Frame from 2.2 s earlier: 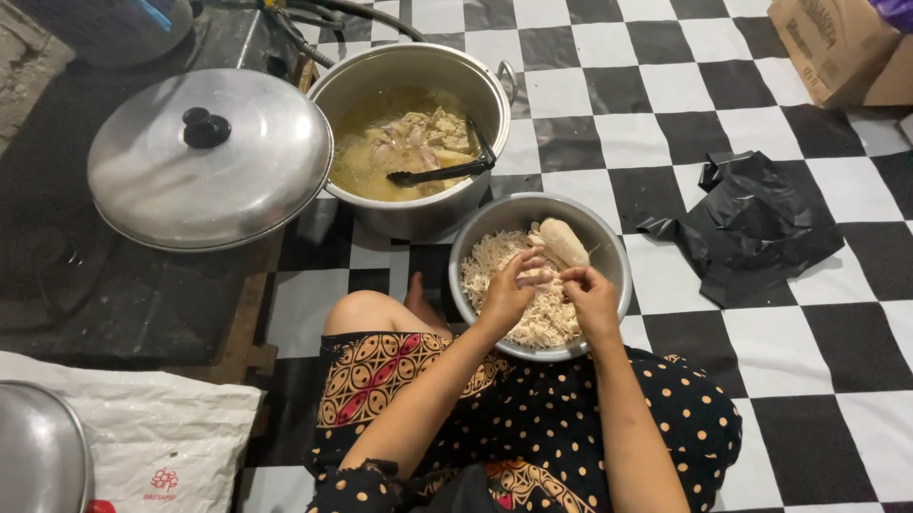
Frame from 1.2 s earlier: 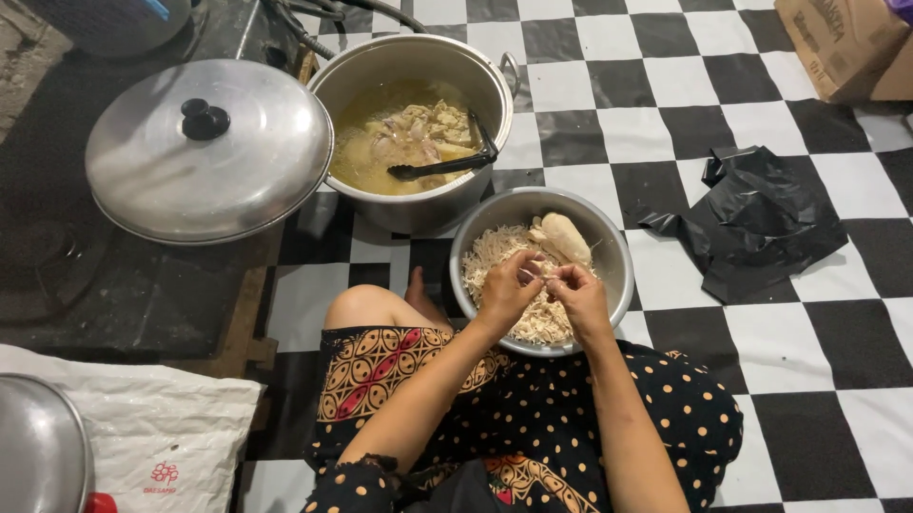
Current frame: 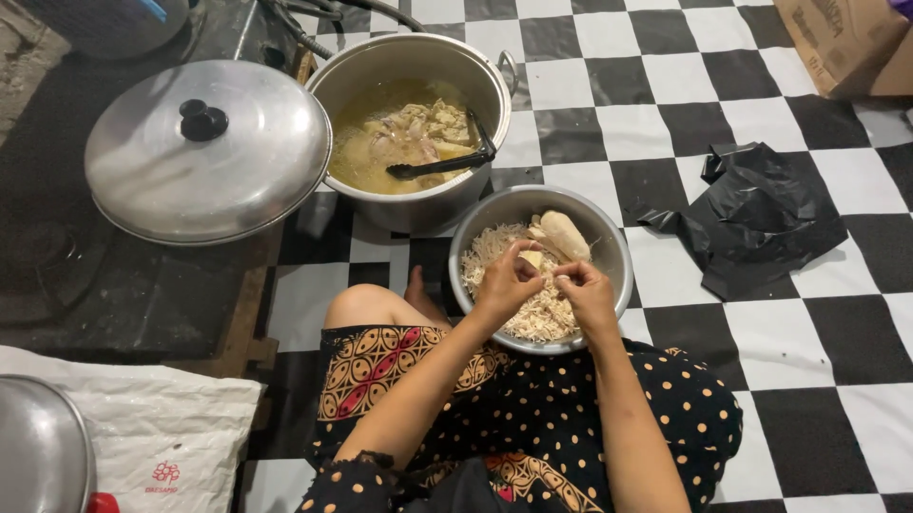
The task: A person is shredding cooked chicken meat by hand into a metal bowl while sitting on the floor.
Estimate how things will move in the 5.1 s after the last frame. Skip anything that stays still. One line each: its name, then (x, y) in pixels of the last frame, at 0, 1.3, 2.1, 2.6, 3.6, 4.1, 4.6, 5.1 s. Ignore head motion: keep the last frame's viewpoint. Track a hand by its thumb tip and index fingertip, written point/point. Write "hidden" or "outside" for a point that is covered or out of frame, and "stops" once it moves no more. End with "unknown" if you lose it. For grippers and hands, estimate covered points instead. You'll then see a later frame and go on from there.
small piece of cooked chicken: (549, 276) (529, 252) (523, 251) (526, 259) (530, 274) (531, 270) (549, 282) (549, 283)
left hand: (540, 285)/(540, 249) (510, 270)/(514, 250) (518, 257)/(520, 240) (517, 265)/(523, 264) (531, 275)/(521, 265) (531, 278)/(521, 247) (550, 292)/(545, 272) (553, 295)/(546, 263)
right hand: (556, 284)/(555, 273) (537, 271)/(536, 255) (522, 261)/(539, 239) (526, 264)/(541, 227) (556, 273)/(559, 275) (565, 279)/(570, 260) (552, 294)/(566, 268) (550, 296)/(560, 277)

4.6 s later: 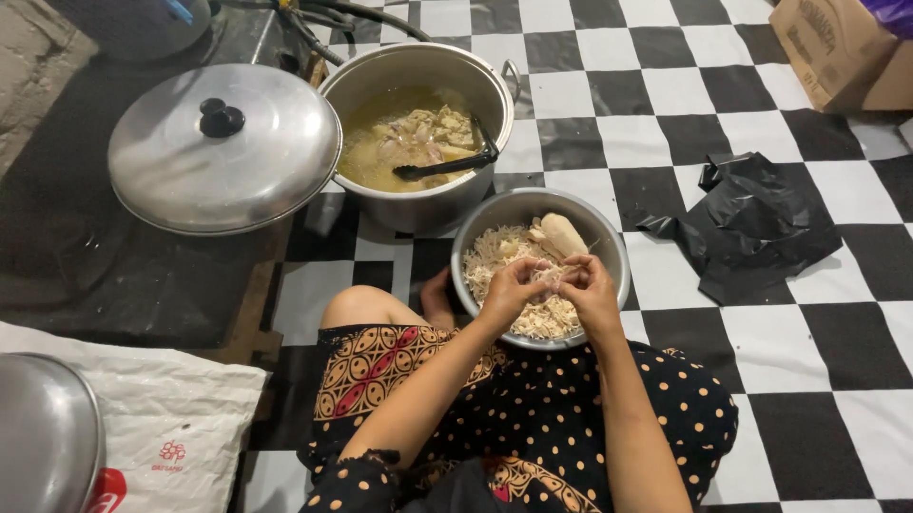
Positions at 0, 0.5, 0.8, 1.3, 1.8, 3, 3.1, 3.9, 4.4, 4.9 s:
left hand: (551, 284)/(547, 265) (554, 286)/(548, 256) (545, 283)/(540, 256) (544, 282)/(541, 248) (544, 280)/(531, 240) (551, 285)/(539, 242) (545, 281)/(535, 239) (541, 283)/(530, 242) (544, 280)/(531, 231) (544, 282)/(531, 231)
right hand: (553, 287)/(567, 261) (552, 288)/(561, 270) (566, 278)/(568, 267) (568, 283)/(561, 274) (561, 280)/(561, 275) (571, 285)/(563, 275) (556, 287)/(556, 277) (562, 285)/(565, 272) (550, 287)/(553, 277) (547, 289)/(552, 277)

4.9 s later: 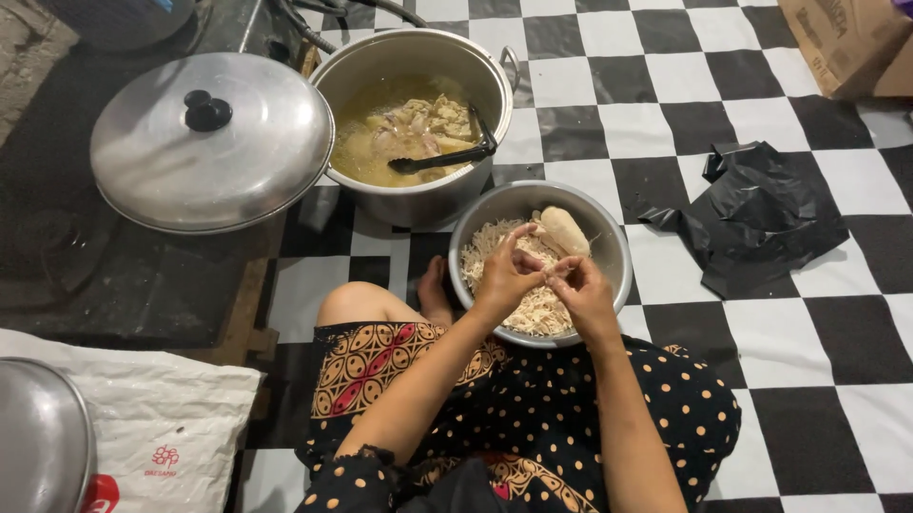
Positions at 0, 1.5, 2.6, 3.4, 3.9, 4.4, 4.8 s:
small piece of cooked chicken: (546, 272) (552, 276) (552, 275) (550, 274) (518, 292) (525, 281) (541, 270)
left hand: (545, 277)/(532, 224) (550, 280)/(534, 226) (543, 278)/(528, 219) (546, 278)/(533, 222) (504, 308)/(517, 303) (524, 286)/(527, 261) (541, 286)/(540, 255)
right hand: (548, 284)/(554, 271) (555, 287)/(557, 273) (551, 285)/(561, 269) (554, 287)/(557, 273) (578, 281)/(571, 269) (541, 298)/(542, 284) (545, 288)/(552, 263)

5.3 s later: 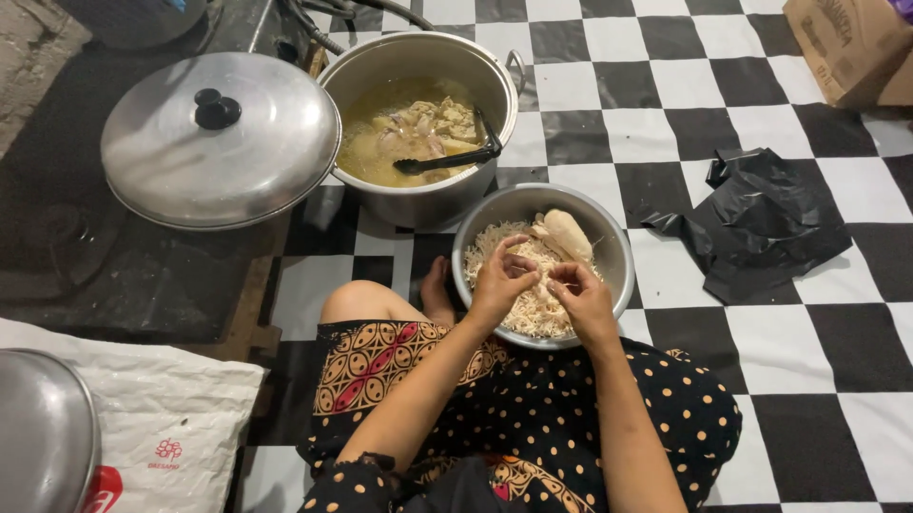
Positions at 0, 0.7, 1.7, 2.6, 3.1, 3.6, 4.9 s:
left hand: (539, 280)/(527, 237) (542, 276)/(524, 229) (544, 297)/(542, 251) (542, 291)/(545, 261) (548, 283)/(533, 247) (556, 284)/(542, 245) (550, 289)/(544, 239)
right hand: (545, 287)/(551, 275) (562, 281)/(561, 268) (563, 285)/(564, 276) (559, 295)/(562, 277) (554, 288)/(563, 270) (557, 286)/(568, 268) (555, 283)/(562, 274)

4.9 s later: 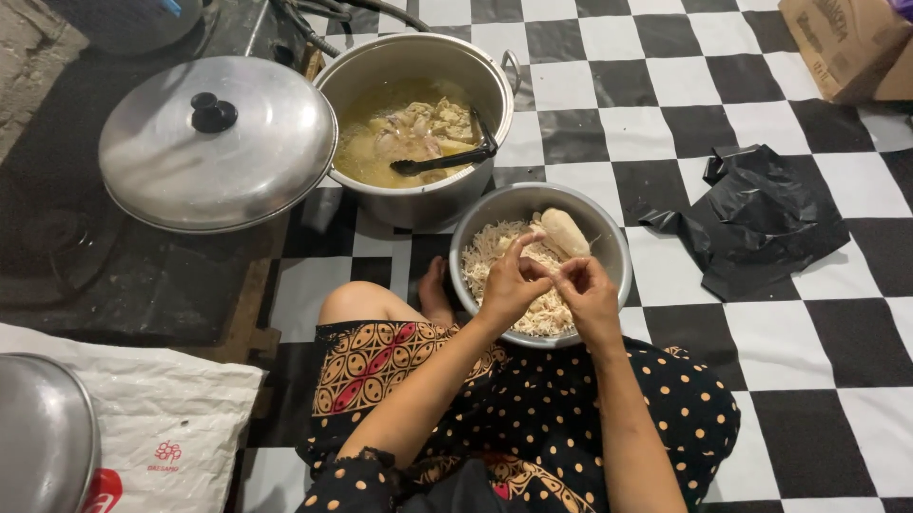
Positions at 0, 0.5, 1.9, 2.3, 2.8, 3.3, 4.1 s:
small piece of cooked chicken: (553, 275) (560, 270) (530, 272) stops
left hand: (549, 286)/(542, 237) (552, 280)/(540, 231) (530, 273)/(523, 247) (540, 279)/(524, 246) (534, 271)/(524, 245) (544, 284)/(537, 249) (517, 289)/(528, 261)
right hand: (554, 281)/(560, 271) (575, 277)/(572, 265) (545, 304)/(543, 293) (544, 279)/(549, 263) (565, 280)/(564, 264) (568, 281)/(563, 270) (560, 284)/(556, 277)

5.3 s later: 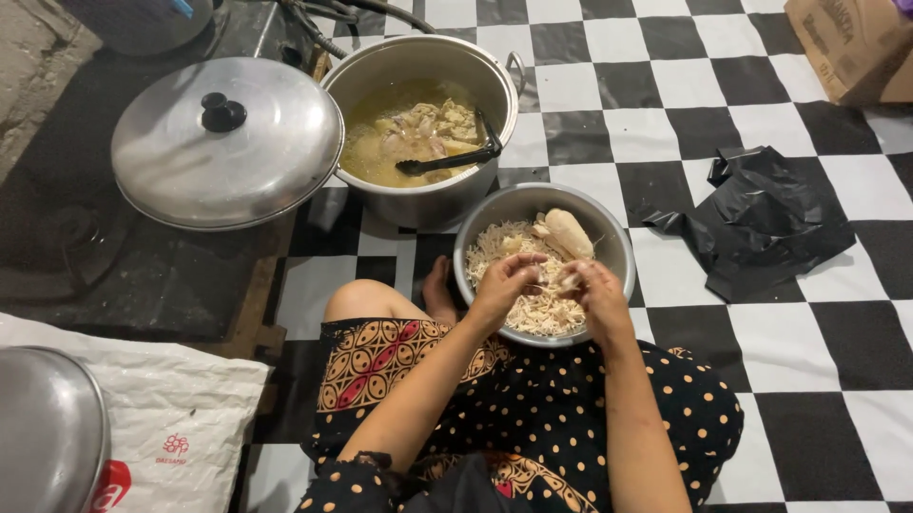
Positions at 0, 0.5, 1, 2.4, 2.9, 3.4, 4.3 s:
left hand: (537, 273)/(542, 257) (543, 285)/(538, 244) (550, 288)/(532, 233) (542, 284)/(522, 221) (543, 284)/(521, 222) (547, 280)/(528, 225) (552, 290)/(546, 261)
right hand: (580, 264)/(568, 263) (566, 278)/(563, 269) (556, 289)/(560, 272) (566, 286)/(560, 280) (552, 290)/(557, 274) (551, 286)/(546, 269) (550, 279)/(557, 267)

